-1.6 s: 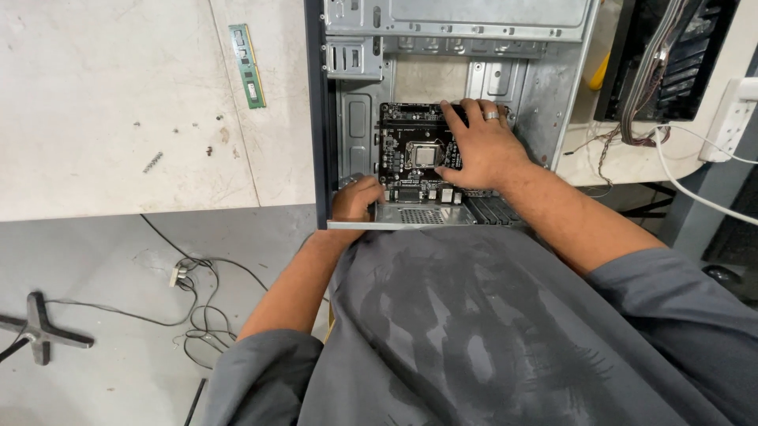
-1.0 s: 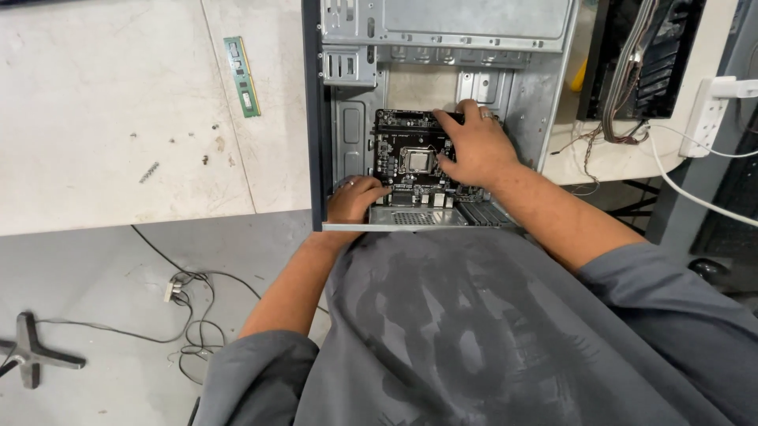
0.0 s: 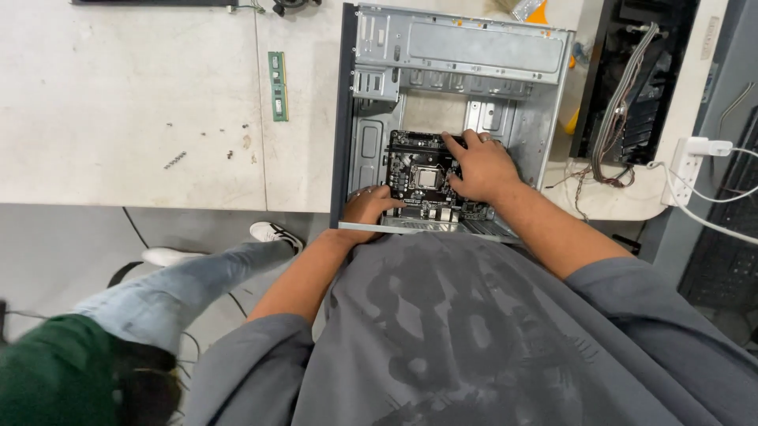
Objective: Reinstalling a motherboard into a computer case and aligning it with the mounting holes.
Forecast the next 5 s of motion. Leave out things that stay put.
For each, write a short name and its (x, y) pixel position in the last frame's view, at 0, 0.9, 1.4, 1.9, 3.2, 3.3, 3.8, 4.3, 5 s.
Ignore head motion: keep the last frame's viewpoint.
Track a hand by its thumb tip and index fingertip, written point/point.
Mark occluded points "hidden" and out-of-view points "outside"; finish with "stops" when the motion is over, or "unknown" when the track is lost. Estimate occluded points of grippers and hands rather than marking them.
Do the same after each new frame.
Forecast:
left hand: (386, 220)/(402, 209) (384, 233)/(395, 189) (229, 179)/(227, 173) (175, 162)/(175, 156) (159, 163)/(161, 156) (161, 160)/(161, 155) (157, 158)/(158, 153) (165, 157)/(166, 155) (228, 135)/(225, 124)
right hand: (451, 176)/(446, 138) (447, 171)/(448, 126) (515, 169)/(508, 159) (510, 181)/(505, 170) (504, 178)/(498, 169) stops

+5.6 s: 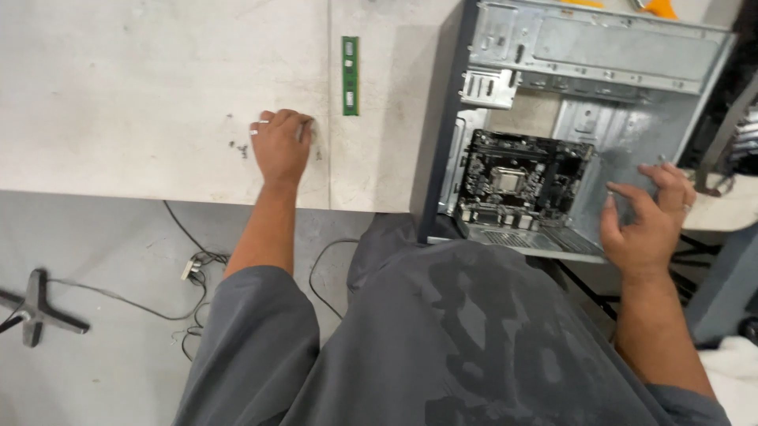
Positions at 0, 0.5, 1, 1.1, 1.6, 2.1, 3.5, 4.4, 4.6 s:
open metal computer case: (566, 130) (566, 130) (557, 136) (562, 139) (545, 137) (538, 136) (592, 141) (531, 130) (528, 130)
black front panel with wires: (732, 118) (732, 118) (732, 118) (732, 118) outside outside outside outside outside
left hand: (308, 123)/(309, 124) (335, 131)/(337, 135) (466, 185)/(465, 185) (480, 184)/(478, 190) (468, 184)/(465, 187) (466, 184)/(461, 187) (494, 195)/(491, 188) (450, 176)/(444, 170) (450, 176)/(444, 173)
right hand: (615, 196)/(612, 189) (651, 193)/(667, 174) (658, 177)/(666, 152) (683, 167)/(665, 163) (703, 154)/(727, 143) (745, 144)/outside (675, 186)/(683, 166) (694, 153)/(716, 149) (723, 153)/(736, 163)

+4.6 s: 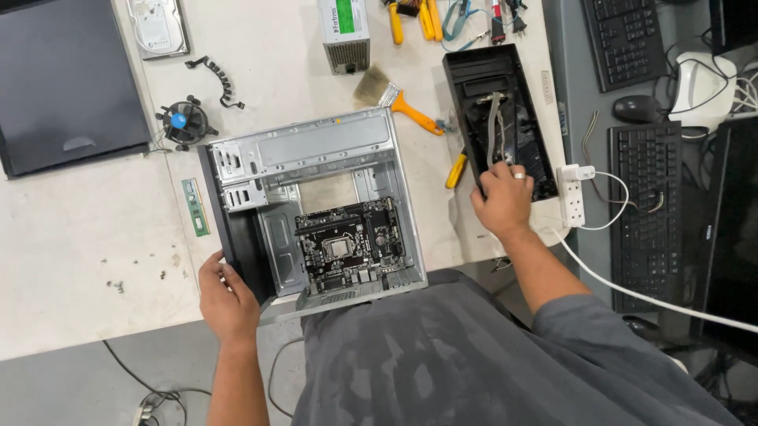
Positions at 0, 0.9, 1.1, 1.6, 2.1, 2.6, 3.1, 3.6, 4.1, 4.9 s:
open metal computer case: (314, 213) (316, 214) (315, 215) (343, 210) (357, 212) (290, 213) (298, 210) (320, 206) (369, 196) (309, 198)
black front panel with wires: (501, 125) (580, 72) (539, 92) (505, 107) stops
left hand: (223, 267)/(223, 265) (224, 267)/(225, 266) (224, 267)/(224, 264) (234, 269)/(240, 263) (272, 276)/(273, 277) (200, 294)/(200, 292) (215, 275)/(218, 276) (209, 269)/(217, 270) (214, 321)/(228, 318) (171, 269)/(185, 267)
right hand: (479, 191)/(488, 196) (533, 146)/(553, 157) (501, 159)/(515, 166) (441, 190)/(435, 184) (445, 217)/(451, 194) (386, 237)/(387, 199) (438, 268)/(432, 257) (414, 242)/(419, 226) (458, 270)/(451, 278) (392, 242)/(397, 224)

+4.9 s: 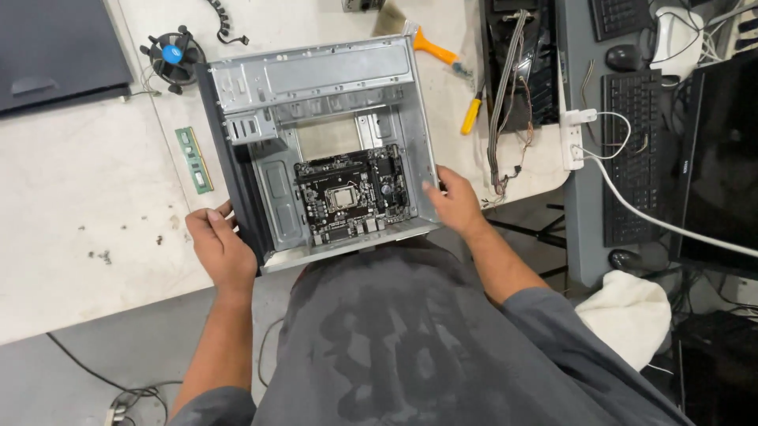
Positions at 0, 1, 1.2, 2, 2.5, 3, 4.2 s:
open metal computer case: (322, 151) (322, 158) (323, 161) (361, 146) (342, 154) (324, 162) (320, 153)
black front panel with wires: (521, 53) (521, 53) (521, 53) (521, 53) (521, 53) (519, 41) (590, 52)
yellow-handled screwdriver: (474, 109) (438, 138) stops
left hand: (206, 215)/(217, 215) (250, 214)/(256, 217) (252, 214)/(255, 219) (284, 218)/(288, 216) (266, 216)/(267, 206) (254, 209)/(258, 203) (257, 200)/(265, 199)
right hand: (425, 185)/(427, 167) (439, 169)/(434, 158) (467, 135)/(470, 128) (431, 136)/(435, 103) (443, 108)/(429, 117) (488, 52)/(556, 8) (557, 75)/(619, 39)

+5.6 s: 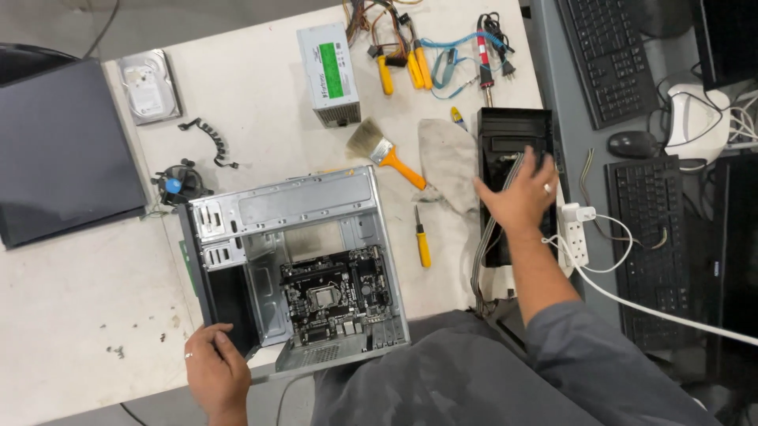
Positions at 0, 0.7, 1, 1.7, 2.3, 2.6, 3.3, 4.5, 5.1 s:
open metal computer case: (296, 270) (302, 278) (300, 271) (297, 257) (297, 257) (297, 257) (292, 264) (334, 281) (339, 274)
black front panel with wires: (518, 187) (515, 180) (472, 149) stops
gray power supply with green label: (329, 75) (329, 75) (329, 75) (329, 75) (329, 75) (329, 75) (329, 75) (329, 75) (325, 101)
left hand: (217, 336)/(227, 328) (215, 346)/(219, 339) (216, 346)/(219, 343) (236, 350)/(232, 356) (245, 360)/(247, 358) (230, 356)/(229, 358) (227, 338)/(229, 344) (248, 341)/(252, 340) (241, 342)/(249, 342)
right hand: (476, 180)/(530, 150) (476, 197)/(523, 174) (433, 178)/(476, 154) (424, 353)/(420, 356) (432, 390)/(425, 391) (419, 355)/(420, 332) (394, 299)/(399, 270) (352, 140)/(349, 135) (286, 141)/(309, 105)

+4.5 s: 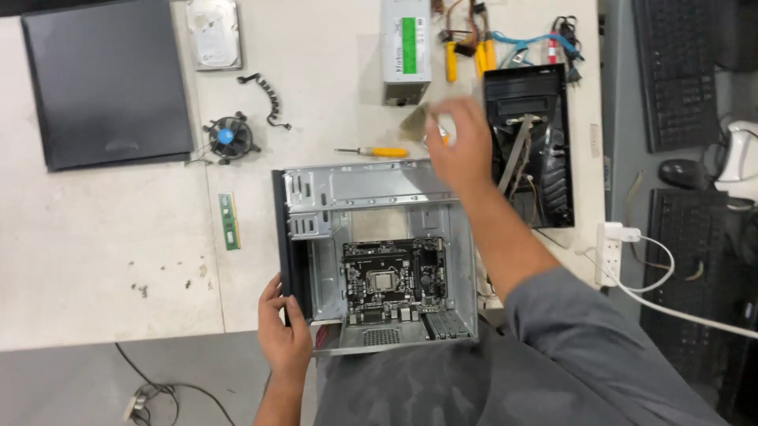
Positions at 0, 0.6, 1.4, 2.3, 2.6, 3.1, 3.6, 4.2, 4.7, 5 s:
open metal computer case: (374, 258) (384, 251) (399, 240) (346, 249) (318, 245) (308, 252) (315, 255) (315, 255) (323, 247) (353, 236)
yellow-handled screwdriver: (459, 232) (459, 232) (459, 232) (459, 232) (459, 232) (465, 229) (452, 255) (382, 329) (464, 237) hidden
orange-handled paintbrush: (438, 130) (440, 141) (441, 154) stops
gray power supply with green label: (406, 50) (398, 77) (389, 111) stops
left hand: (291, 300)/(293, 301) (286, 300)/(291, 302) (245, 304)/(256, 305) (207, 280)/(220, 279) (199, 266)/(205, 267) (198, 286)/(201, 279) (245, 293)/(251, 297) (355, 338)/(358, 353) (181, 298)/(194, 293) (196, 294)/(206, 297)
right hand: (434, 118)/(432, 113) (360, 109)/(389, 78) (450, 205)/(472, 170) (436, 231)/(442, 208) (407, 229)/(419, 201) (444, 260)/(455, 242) (461, 271)/(451, 250) (368, 340)/(366, 335) (456, 249)/(460, 252) (442, 258)/(448, 254)

